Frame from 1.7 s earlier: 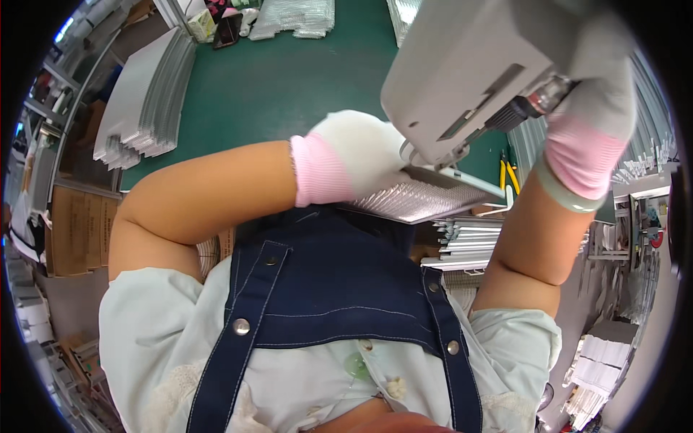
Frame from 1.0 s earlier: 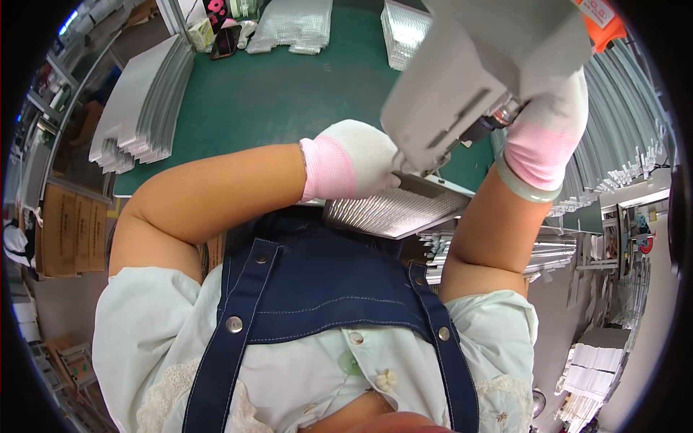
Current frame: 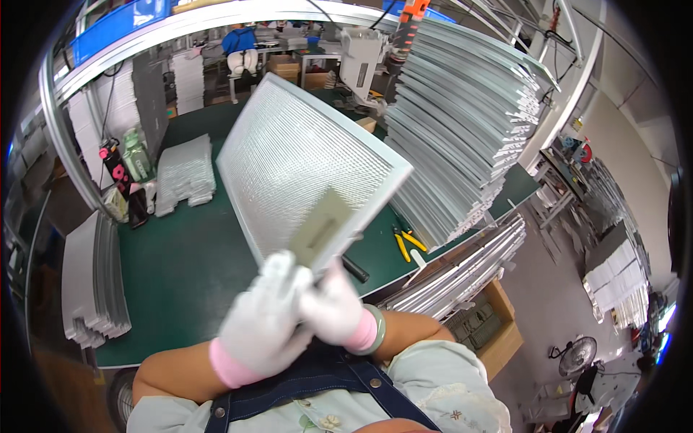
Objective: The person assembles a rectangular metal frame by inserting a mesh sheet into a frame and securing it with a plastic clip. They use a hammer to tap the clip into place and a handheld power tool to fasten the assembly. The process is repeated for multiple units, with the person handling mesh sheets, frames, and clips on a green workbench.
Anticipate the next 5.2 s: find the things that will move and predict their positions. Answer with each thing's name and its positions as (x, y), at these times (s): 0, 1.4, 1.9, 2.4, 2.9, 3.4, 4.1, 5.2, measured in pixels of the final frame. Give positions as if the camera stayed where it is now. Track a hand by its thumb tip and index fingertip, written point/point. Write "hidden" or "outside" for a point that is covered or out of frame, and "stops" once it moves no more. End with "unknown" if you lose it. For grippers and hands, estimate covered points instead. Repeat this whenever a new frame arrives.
metal-framed mesh filter: (303, 173) (487, 14) hidden hidden hidden hidden hidden hidden
left hand: (300, 331)/(296, 279) (240, 302)/(242, 288) (193, 331)/(177, 314) (197, 328)/(184, 318) (195, 327)/(183, 318) (197, 326)/(187, 321) (165, 320)/(155, 313) (78, 325)/(70, 318)
right hand: (302, 286)/(298, 243) (547, 56)/(541, 42) (377, 242)/(368, 226) (312, 305)/(309, 284) (308, 304)/(306, 285) (312, 301)/(309, 284) (319, 294)/(317, 277) (326, 293)/(323, 276)

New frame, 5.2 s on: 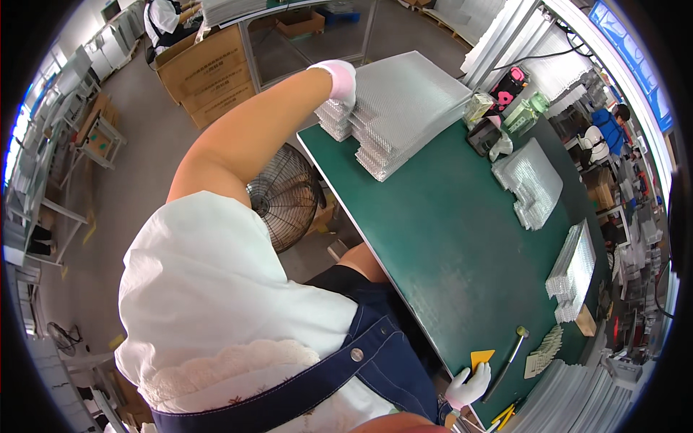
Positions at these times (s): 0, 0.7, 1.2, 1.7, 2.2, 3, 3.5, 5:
notched metal mesh sheet: (403, 95) (483, 282) (473, 283) (474, 283) (474, 283) (474, 283) (474, 283) hidden
notched metal mesh sheet: (531, 179) (531, 179) (531, 179) (539, 182) (554, 174) (542, 279) (485, 301) (471, 293)
yellow plastic scraper: (482, 358) (495, 353) (497, 359) stops
left hand: (344, 100)/(340, 82) (429, 298)/(427, 272) (517, 174)/(502, 157) (523, 172)/(517, 157) (547, 150)/(545, 143) (517, 264)/(521, 254) (461, 291)/(452, 269) (442, 284)/(438, 267)
right hand: (468, 372)/(483, 366) (484, 359)/(498, 356) (444, 332)/(470, 316) (444, 334)/(470, 318) (446, 332)/(470, 317) (542, 353)/(543, 335) (478, 336)/(497, 343) (462, 326)/(482, 335)

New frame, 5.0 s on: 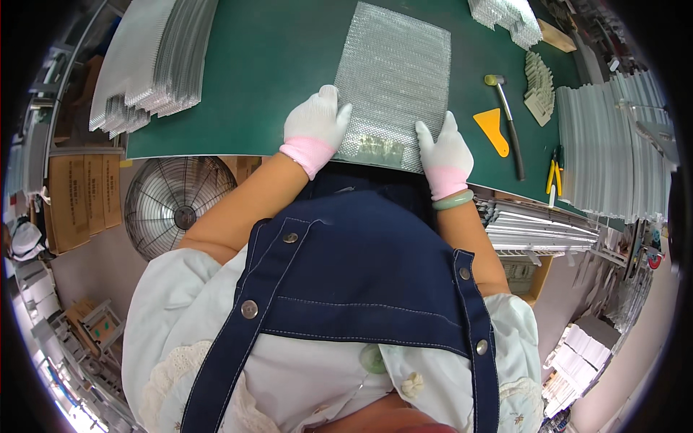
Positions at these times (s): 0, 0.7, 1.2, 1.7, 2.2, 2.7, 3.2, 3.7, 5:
notched metal mesh sheet: (394, 87) (392, 69) (392, 67) (392, 67) (392, 67) (392, 67) (392, 67) (392, 67) hidden
notched metal mesh sheet: (507, 13) (507, 13) (507, 13) outside outside outside hidden outside (391, 75)
left hand: (349, 107)/(330, 98) (348, 106)/(348, 71) (349, 124)/(343, 87) (354, 132)/(342, 89) (356, 128)/(343, 80) (354, 132)/(341, 83) (355, 129)/(342, 85) (439, 99)/(405, 24) (360, 96)/(328, 89)
right hand: (418, 124)/(451, 115) (416, 115)/(431, 85) outside outside outside outside/(513, 1) outside (475, 77)/(494, 37) (420, 107)/(451, 96)

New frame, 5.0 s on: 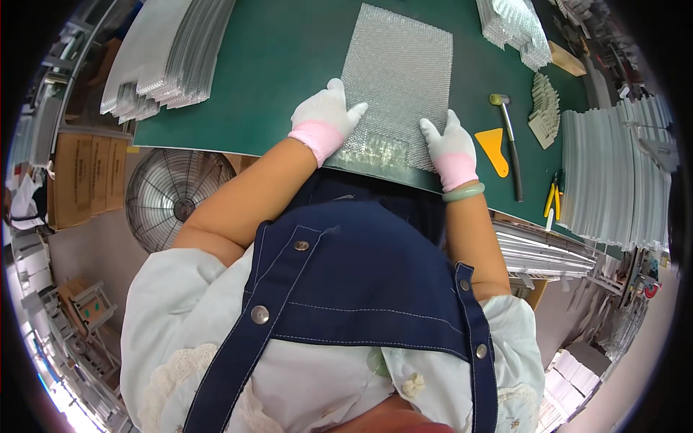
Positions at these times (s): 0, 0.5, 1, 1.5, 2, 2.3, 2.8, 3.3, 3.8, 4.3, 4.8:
notched metal mesh sheet: (396, 87) (396, 86) (397, 85) (397, 83) (407, 82) (399, 98) (388, 106) (384, 105) stops
grey-green plastic clip: hidden hidden hidden hidden (541, 131) (535, 160) (394, 216) (377, 206) (373, 197) (374, 191) (374, 189)
left hand: (364, 105)/(334, 96) (370, 105)/(335, 97) (368, 117)/(335, 97) (372, 141)/(388, 133) (359, 142)/(371, 134) (355, 157)/(364, 151) (343, 190)/(335, 175) (343, 164)/(350, 168) (345, 168)/(355, 170) (355, 181)/(361, 185) (353, 184)/(356, 188)
right hand: (423, 121)/(456, 111) (427, 118)/(455, 111) (415, 127)/(446, 120) (413, 149)/(406, 134) (536, 142)/(545, 130) (541, 161)/(542, 152) (401, 225)/(401, 199) (378, 216)/(376, 205) (377, 200)/(376, 197) (380, 190)/(375, 194) (409, 184)/(397, 183)

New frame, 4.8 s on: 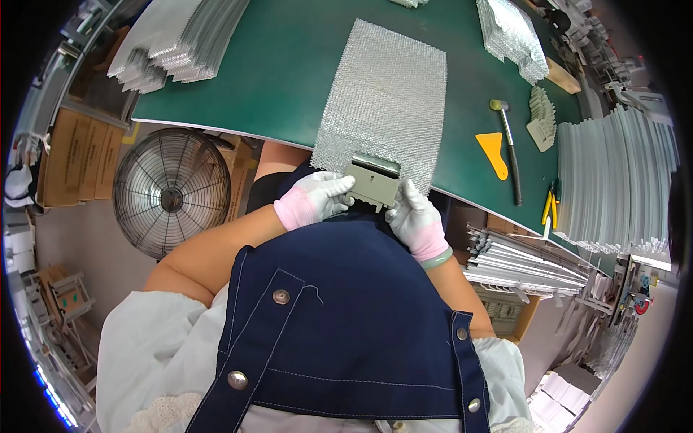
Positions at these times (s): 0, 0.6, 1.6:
notched metal mesh sheet: (384, 103) (390, 100) (392, 118)
grey-green plastic clip: (371, 185) (377, 179) (387, 189)
left hand: (351, 177)/(353, 183) (387, 139)/(404, 109) (389, 160)/(408, 142)
right hand: (408, 181)/(396, 181) (375, 190)/(361, 199) (386, 185)/(372, 187)

